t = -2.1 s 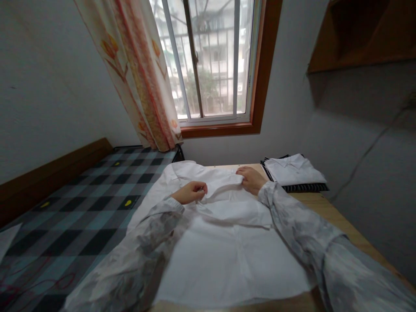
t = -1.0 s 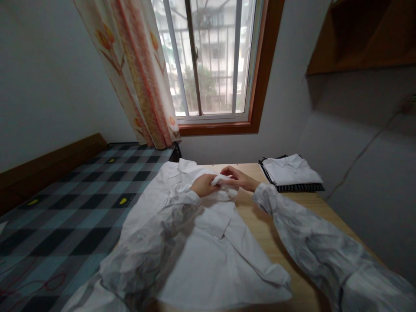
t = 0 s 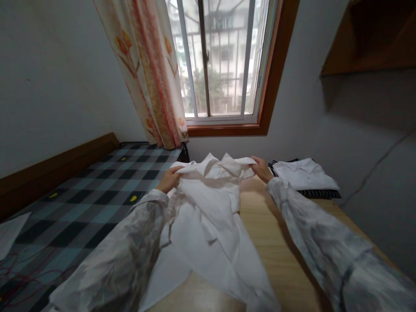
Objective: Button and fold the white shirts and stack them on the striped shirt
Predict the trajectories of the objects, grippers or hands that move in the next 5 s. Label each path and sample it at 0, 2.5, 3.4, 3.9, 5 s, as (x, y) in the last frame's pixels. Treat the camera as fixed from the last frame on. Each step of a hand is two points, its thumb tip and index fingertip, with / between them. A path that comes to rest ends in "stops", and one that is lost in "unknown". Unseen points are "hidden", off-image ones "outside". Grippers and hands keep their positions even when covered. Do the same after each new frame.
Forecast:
white long-sleeved shirt: (211, 212) (239, 198) (235, 203) (233, 206) (244, 197)
left hand: (186, 172)/(190, 172) (173, 177)/(168, 177) (193, 161)/(192, 160) (211, 175)/(205, 176) (224, 196)/(225, 187)
right hand: (248, 163)/(249, 165) (334, 168)/(337, 170) (273, 165)/(273, 168) unknown

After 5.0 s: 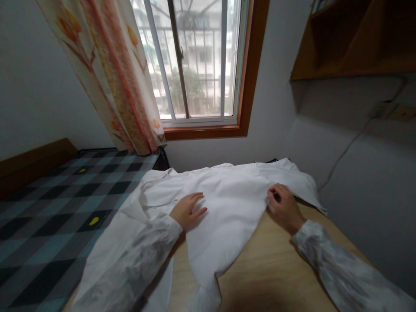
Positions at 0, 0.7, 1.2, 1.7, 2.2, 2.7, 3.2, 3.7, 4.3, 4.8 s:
white long-sleeved shirt: (228, 208) (224, 203) (224, 202) (229, 206) (248, 213) (242, 215) (237, 215) (237, 217) (236, 217) (238, 228)
left hand: (205, 209)/(206, 198) (233, 236)/(228, 235) (230, 232)/(226, 234) (221, 223)/(218, 217) (213, 222)/(208, 208) (202, 234)/(193, 230) (191, 212)/(186, 218) (196, 230)/(188, 221) (189, 221)/(194, 223) (186, 231)/(177, 227)
right hand: (268, 193)/(266, 193) (262, 197)/(259, 199) (251, 192)/(248, 182) (260, 192)/(254, 192) (302, 205)/(296, 208) (293, 218)/(288, 216) (289, 222)/(289, 223) (287, 220)/(286, 222) (291, 216)/(289, 217) (293, 213)/(296, 217)

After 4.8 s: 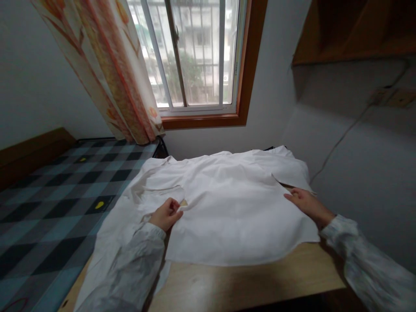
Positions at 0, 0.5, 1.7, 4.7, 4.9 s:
white long-sleeved shirt: (233, 208) (233, 217) (221, 219) (229, 231) (227, 229)
left hand: (185, 211)/(177, 208) (185, 218)/(177, 216) (184, 194)/(177, 192) (178, 188)/(180, 188) (181, 179)/(179, 185)

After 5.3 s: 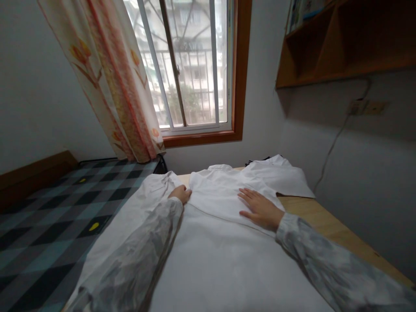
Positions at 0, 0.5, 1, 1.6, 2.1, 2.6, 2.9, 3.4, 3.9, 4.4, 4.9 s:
left hand: (190, 191)/(187, 194) (195, 180)/(192, 181) (190, 174)/(187, 176) (220, 198)/(217, 186) (200, 183)/(193, 180) (190, 181)/(189, 183) (192, 182)/(189, 182) (193, 181)/(188, 184) (191, 182)/(188, 183) (190, 182)/(184, 183) (201, 179)/(200, 172)

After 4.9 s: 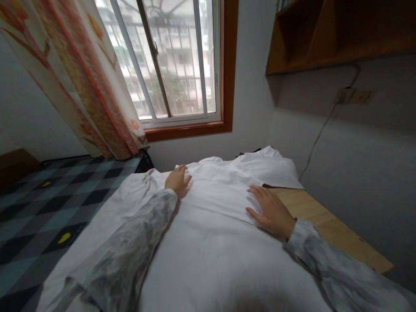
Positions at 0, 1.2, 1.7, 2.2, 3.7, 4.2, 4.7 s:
left hand: (189, 176)/(187, 169) (200, 190)/(193, 181) (199, 191)/(194, 182) (199, 191)/(194, 183) (197, 188)/(196, 186) (195, 188)/(192, 195) (188, 194)/(179, 198)
right hand: (248, 209)/(246, 192) (301, 180)/(303, 183) (294, 174)/(296, 179) (299, 175)/(302, 172) (222, 187)/(223, 176) (242, 183)/(234, 170) (250, 189)/(251, 170)

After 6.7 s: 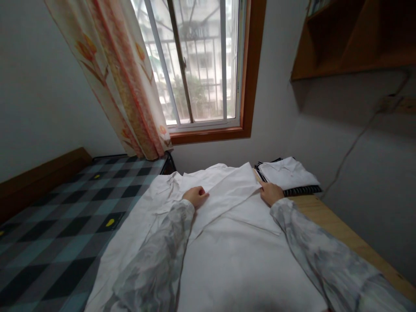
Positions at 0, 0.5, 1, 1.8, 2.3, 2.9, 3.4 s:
white long-sleeved shirt: (231, 234) (233, 229) (241, 220) (235, 221) (227, 227) (222, 223) (221, 225)
left hand: (207, 194)/(203, 196) (225, 183)/(218, 183) unknown
right hand: (263, 189)/(260, 185) (266, 192)/(262, 181) (267, 191)/(264, 182) (266, 190)/(264, 181) (239, 188)/(244, 179) (246, 169)/(252, 166) (251, 166)/(251, 165)

